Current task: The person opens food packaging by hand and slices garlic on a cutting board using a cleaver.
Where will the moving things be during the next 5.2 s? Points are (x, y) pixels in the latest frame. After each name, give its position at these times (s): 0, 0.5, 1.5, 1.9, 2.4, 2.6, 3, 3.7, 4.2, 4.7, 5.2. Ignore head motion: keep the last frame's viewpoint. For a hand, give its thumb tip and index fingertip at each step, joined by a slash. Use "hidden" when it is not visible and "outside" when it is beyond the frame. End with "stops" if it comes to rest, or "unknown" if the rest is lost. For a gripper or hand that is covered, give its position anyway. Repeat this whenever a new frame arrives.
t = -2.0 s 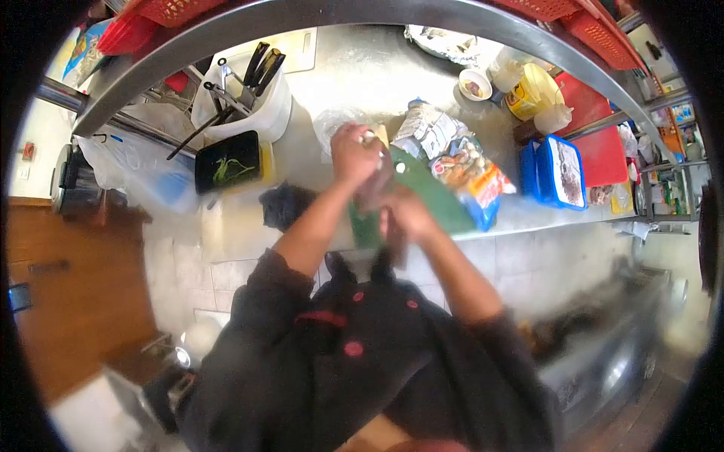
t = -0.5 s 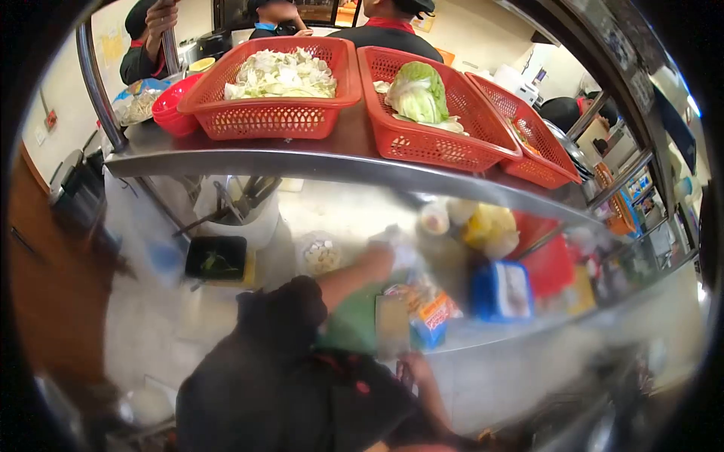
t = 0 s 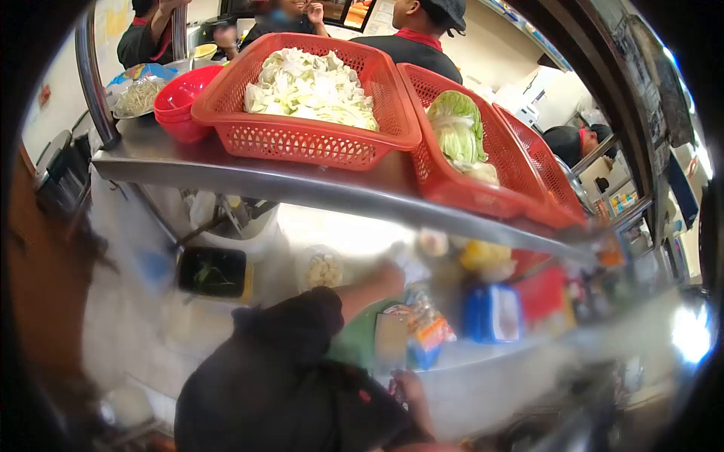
steel cleaver: (391, 344) (390, 349) (389, 347) (391, 353) (403, 355) (393, 350) (390, 347) (375, 342) (367, 334) (380, 343) (365, 334)
left hand: (397, 285)/(392, 281) (397, 284)/(395, 278) (392, 298)/(390, 293) (381, 312)/(383, 301) (371, 322)/(376, 307) (368, 317)/(368, 307) (370, 325)/(370, 314) (354, 323)/(355, 319) (356, 323)/(356, 319) stops
right hand: (394, 373)/(394, 374) (394, 373)/(393, 374) (394, 373)/(394, 376) (395, 376)/(394, 381) (402, 384)/(401, 390) (395, 380)/(399, 385) (393, 379)/(399, 383) (384, 372)/(391, 374) (375, 363)/(379, 363) (391, 372)/(395, 373) (374, 366)/(378, 363)

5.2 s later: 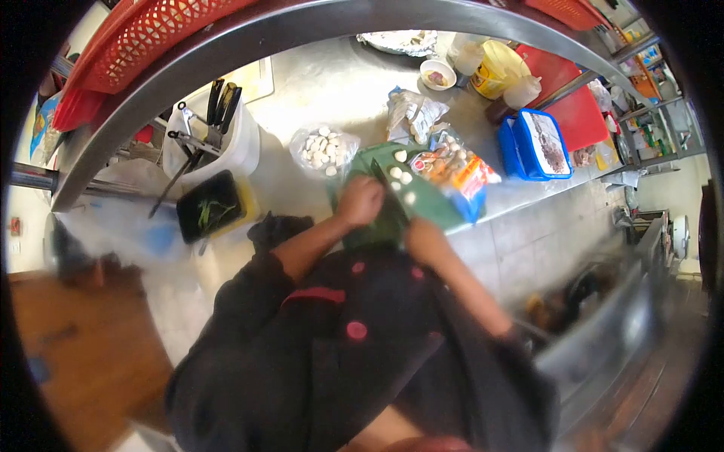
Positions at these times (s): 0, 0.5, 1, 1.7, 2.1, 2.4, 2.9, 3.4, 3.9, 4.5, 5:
steel cleaver: (390, 198) (431, 201) (432, 205) (392, 206) (384, 199) (405, 198) (393, 208) (436, 184) (395, 221) (413, 220) (399, 204)
left hand: (380, 193)/(379, 189) (402, 180)/(402, 170) (397, 180)/(391, 174) (371, 201)/(370, 196) (374, 201)/(373, 196) (379, 204)/(380, 194) (373, 203)/(374, 199) (404, 207)/(408, 196) (363, 185)/(359, 174) (371, 197)/(371, 189) (375, 197)/(376, 191)
right hand: (412, 233)/(416, 228) (448, 235)/(454, 237) (448, 244)/(453, 244) (421, 239)/(426, 238) (407, 228)/(413, 226) (424, 226)/(428, 222) (417, 239)/(421, 238) (446, 224)/(452, 223) (426, 253)/(429, 250) (429, 246)/(428, 235) (426, 233)/(428, 228)

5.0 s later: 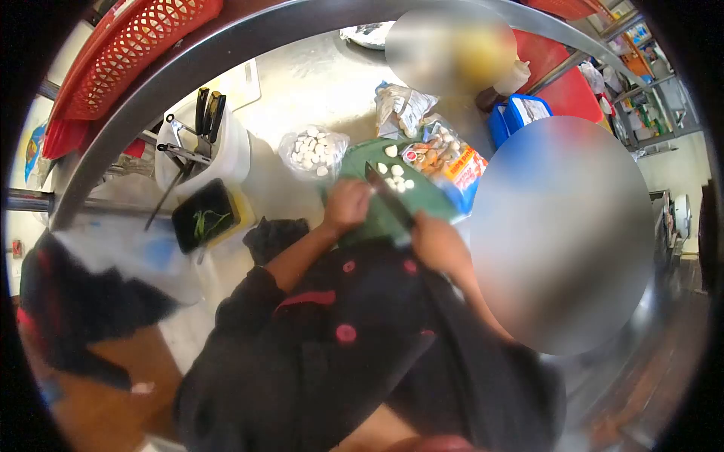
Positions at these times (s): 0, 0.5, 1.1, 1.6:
steel cleaver: (390, 200) (383, 181) (390, 199) (390, 185)
right hand: (420, 228)/(422, 223) (400, 205)/(405, 199) (419, 228)/(421, 225) (411, 207)/(415, 205)

